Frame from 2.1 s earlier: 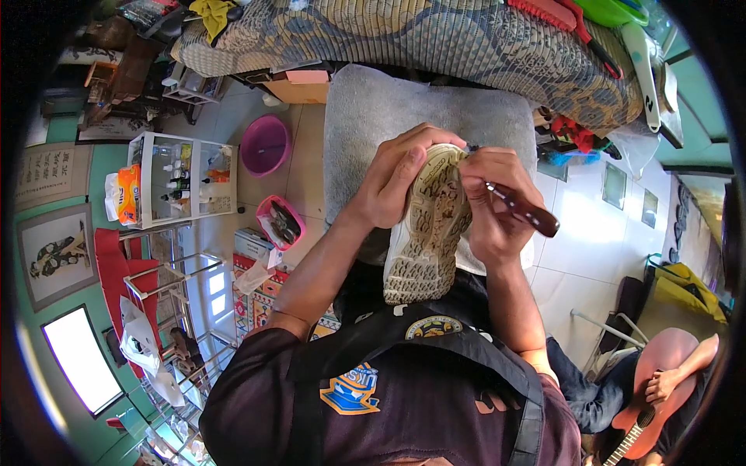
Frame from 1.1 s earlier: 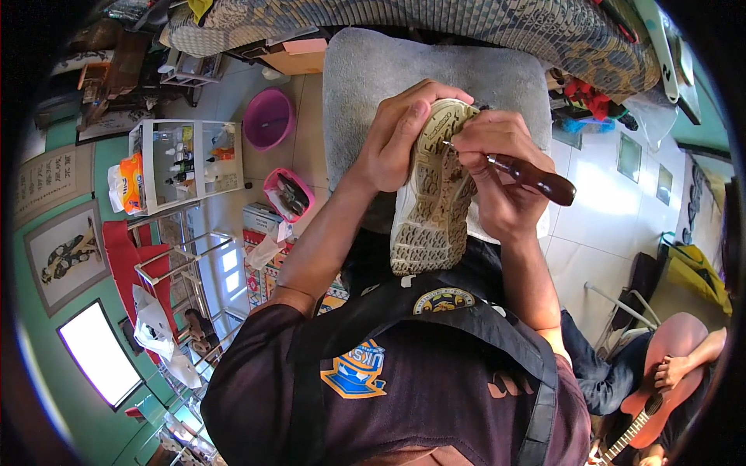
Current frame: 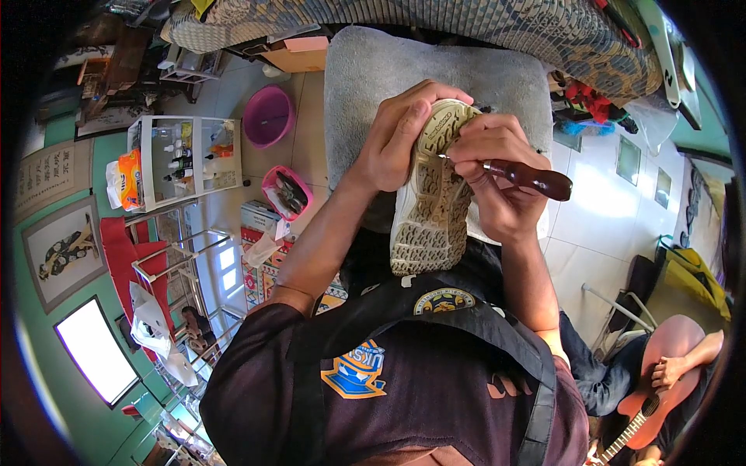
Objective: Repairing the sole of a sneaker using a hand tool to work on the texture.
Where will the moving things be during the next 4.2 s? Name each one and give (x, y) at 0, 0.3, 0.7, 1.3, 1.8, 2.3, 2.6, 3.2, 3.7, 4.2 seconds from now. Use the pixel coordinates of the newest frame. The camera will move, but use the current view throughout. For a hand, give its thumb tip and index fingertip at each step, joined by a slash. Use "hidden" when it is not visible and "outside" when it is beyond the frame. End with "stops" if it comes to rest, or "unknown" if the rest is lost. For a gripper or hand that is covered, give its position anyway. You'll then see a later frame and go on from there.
awl with dark wooden handle: (508, 171) (510, 168) (512, 166) (502, 171) (507, 172) (495, 195) (497, 193) (495, 190) (489, 199) (507, 186)
right hand: (455, 161)/(459, 151) (453, 161)/(457, 150) (452, 157)/(457, 148) (454, 163)/(451, 150) (452, 163)/(455, 153) (444, 180)/(443, 172) (446, 180)/(446, 172) (443, 181)/(447, 174) (447, 186)/(443, 181) (459, 171)/(463, 163)

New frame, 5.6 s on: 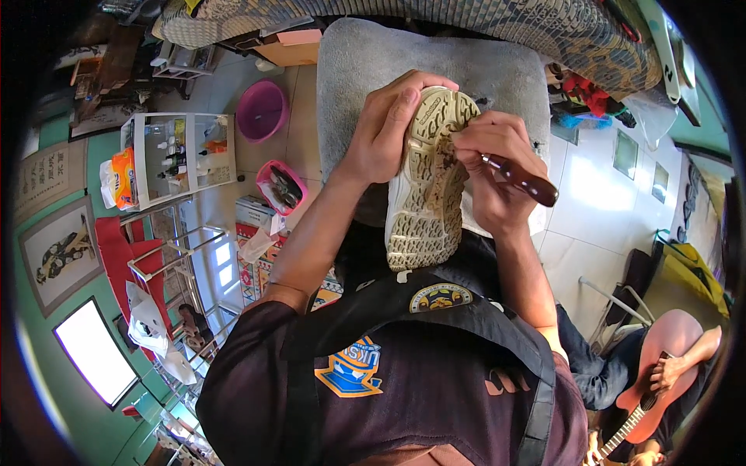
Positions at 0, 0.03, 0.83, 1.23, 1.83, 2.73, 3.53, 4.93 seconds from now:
awl with dark wooden handle: (506, 170) (505, 170) (518, 160) (512, 160) (519, 158) (525, 156) (518, 171) (523, 163)
right hand: (455, 152)/(457, 142) (455, 151)/(458, 141) (463, 145)/(468, 135) (465, 142)/(467, 132) (468, 141)/(471, 133) (474, 142)/(476, 134) (466, 153)/(473, 144) (471, 150)/(473, 139)

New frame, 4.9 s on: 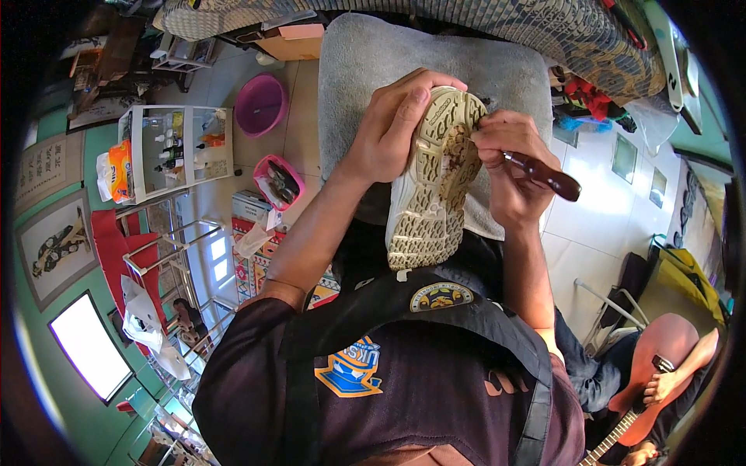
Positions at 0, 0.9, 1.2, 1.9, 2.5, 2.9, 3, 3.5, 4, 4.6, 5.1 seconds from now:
awl with dark wooden handle: (527, 165) (525, 162) (509, 196) (505, 193) (508, 185) (512, 186) (516, 182) (505, 182) (502, 181) (541, 148) (536, 149)
right hand: (475, 150)/(478, 140) (472, 148)/(477, 140) (463, 165)/(470, 155) (460, 172)/(464, 163) (459, 168)/(465, 159) (463, 167)/(469, 157) (462, 168)/(469, 157) (456, 164)/(460, 155) (454, 162)/(459, 151) (485, 129)/(493, 120) (480, 130)/(488, 126)

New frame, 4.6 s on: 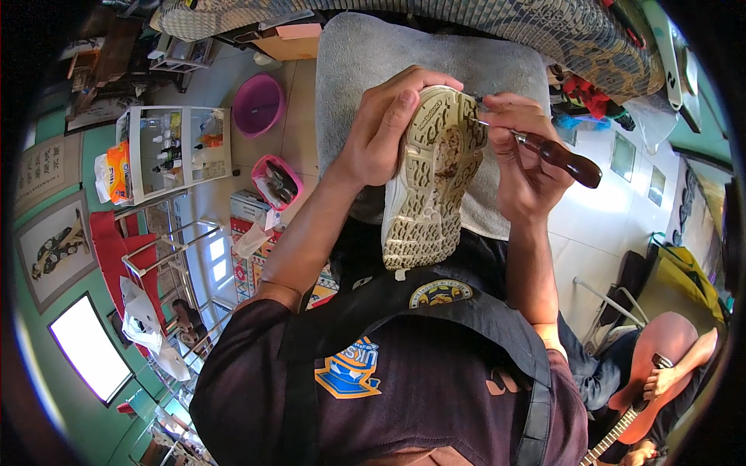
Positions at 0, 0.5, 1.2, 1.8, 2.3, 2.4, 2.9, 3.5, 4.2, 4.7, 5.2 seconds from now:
white sneaker with beige sole: (429, 177) (428, 178) (428, 179) (421, 178) (420, 177) (421, 177) (421, 177) (421, 178) (420, 177) (420, 176) (386, 180)
awl with dark wooden handle: (540, 147) (535, 148) (538, 149) (505, 183) (508, 179) (509, 179) (521, 162) (506, 177) (509, 177) (506, 173) (475, 170)
left hand: (408, 88)/(453, 84) (409, 90)/(453, 89) (410, 89)/(451, 93) (386, 86)/(441, 87) (382, 87)/(437, 88) (383, 88)/(439, 89) (384, 87)/(438, 87) (383, 86)/(438, 86) (384, 88)/(436, 87) (382, 90)/(430, 86) (339, 78)/(399, 66)
right hand: (483, 128)/(491, 119) (477, 130)/(486, 125) (485, 136)/(488, 135) (459, 151)/(467, 144) (459, 148)/(466, 138) (461, 149)/(467, 138) (470, 149)/(476, 139) (469, 144)/(468, 137) (465, 148)/(466, 139) (464, 148)/(461, 140) (454, 160)/(447, 144)

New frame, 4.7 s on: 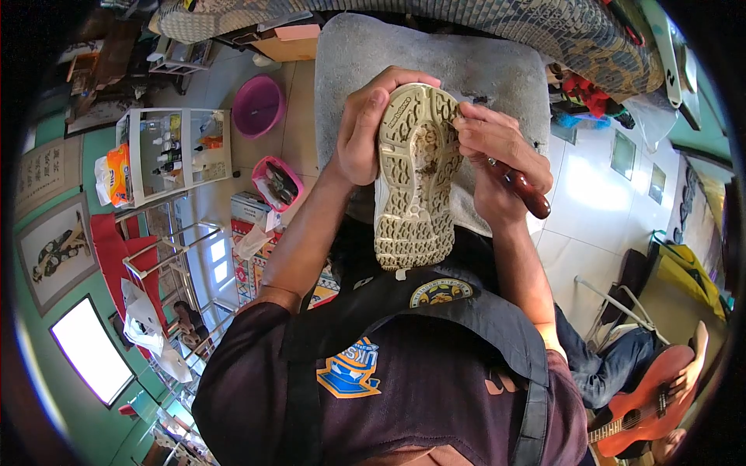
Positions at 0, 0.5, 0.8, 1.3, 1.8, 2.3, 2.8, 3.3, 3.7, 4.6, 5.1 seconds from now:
white sneaker with beige sole: (416, 177) (383, 181) (383, 175) (384, 176) (421, 182) stops
awl with dark wooden handle: (504, 172) (472, 170) (460, 159) (451, 161) (527, 158) (529, 151) (522, 153) (530, 137) stops
left hand: (377, 91)/(426, 86) (334, 80)/(395, 66) (334, 78)/(394, 65) (339, 76)/(396, 64) (382, 86)/(435, 91) unknown
right hand: (460, 148)/(457, 140) (450, 160)/(442, 144) (435, 150)/(441, 139) (430, 152)/(437, 138) (473, 138)/(484, 129) (469, 136)/(482, 130) (468, 140)/(478, 129) (473, 124)/(481, 119) (470, 130)/(478, 125) (470, 132)/(479, 125) (471, 133)/(476, 133)

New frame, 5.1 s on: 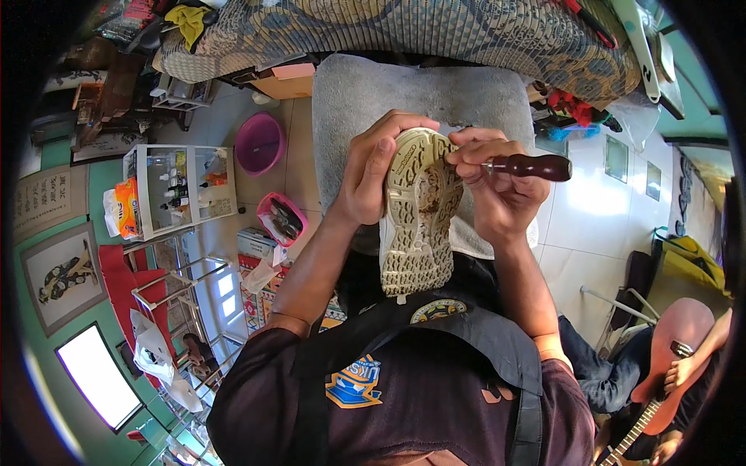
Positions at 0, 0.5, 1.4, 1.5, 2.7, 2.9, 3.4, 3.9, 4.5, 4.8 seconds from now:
awl with dark wooden handle: (511, 165) (514, 156) (513, 174) (512, 175) (509, 172) (516, 169) (504, 207) (502, 206) (493, 225) (494, 224)
left hand: (386, 133)/(431, 129) (387, 133)/(433, 127) (378, 130)/(425, 128) (379, 131)/(425, 128) (375, 130)/(422, 126) (375, 131)/(420, 124) (373, 126)/(420, 122) (374, 122)/(419, 123) (368, 122)/(413, 118) (369, 122)/(413, 118)
right hand: (459, 164)/(463, 164) (462, 152)/(471, 149) (460, 175)/(468, 169) (461, 174)/(469, 169) (461, 170)/(469, 166) (466, 176)/(476, 169) (452, 200)/(464, 193) (457, 208)/(462, 201) (452, 231)/(455, 225) (454, 230)/(456, 224)

